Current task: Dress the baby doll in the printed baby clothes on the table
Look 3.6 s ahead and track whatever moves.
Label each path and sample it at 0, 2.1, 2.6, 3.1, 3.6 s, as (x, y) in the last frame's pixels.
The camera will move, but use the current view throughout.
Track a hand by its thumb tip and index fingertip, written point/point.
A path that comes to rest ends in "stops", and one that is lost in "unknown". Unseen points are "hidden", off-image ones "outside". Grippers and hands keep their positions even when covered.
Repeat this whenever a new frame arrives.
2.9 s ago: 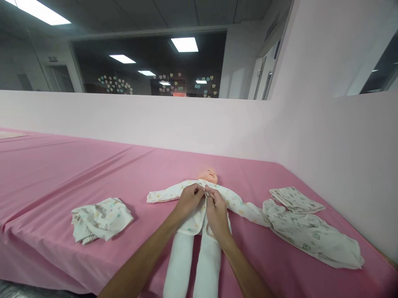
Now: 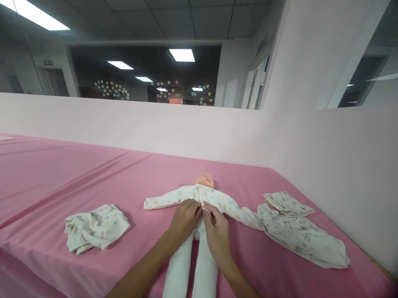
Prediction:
baby doll: (198, 227) (198, 225) (202, 209) stops
white printed baby shirt: (201, 204) (200, 209) (204, 191) stops
left hand: (199, 206)/(200, 212) (189, 196)/(189, 204) unknown

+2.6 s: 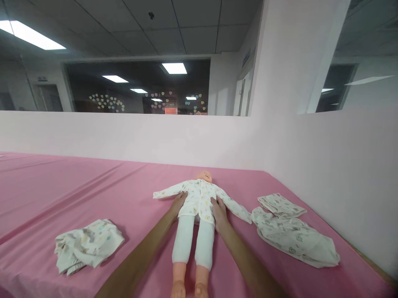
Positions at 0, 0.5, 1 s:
right hand: (212, 197)/(211, 194) (214, 203)/(211, 206) (215, 205)/(211, 209)

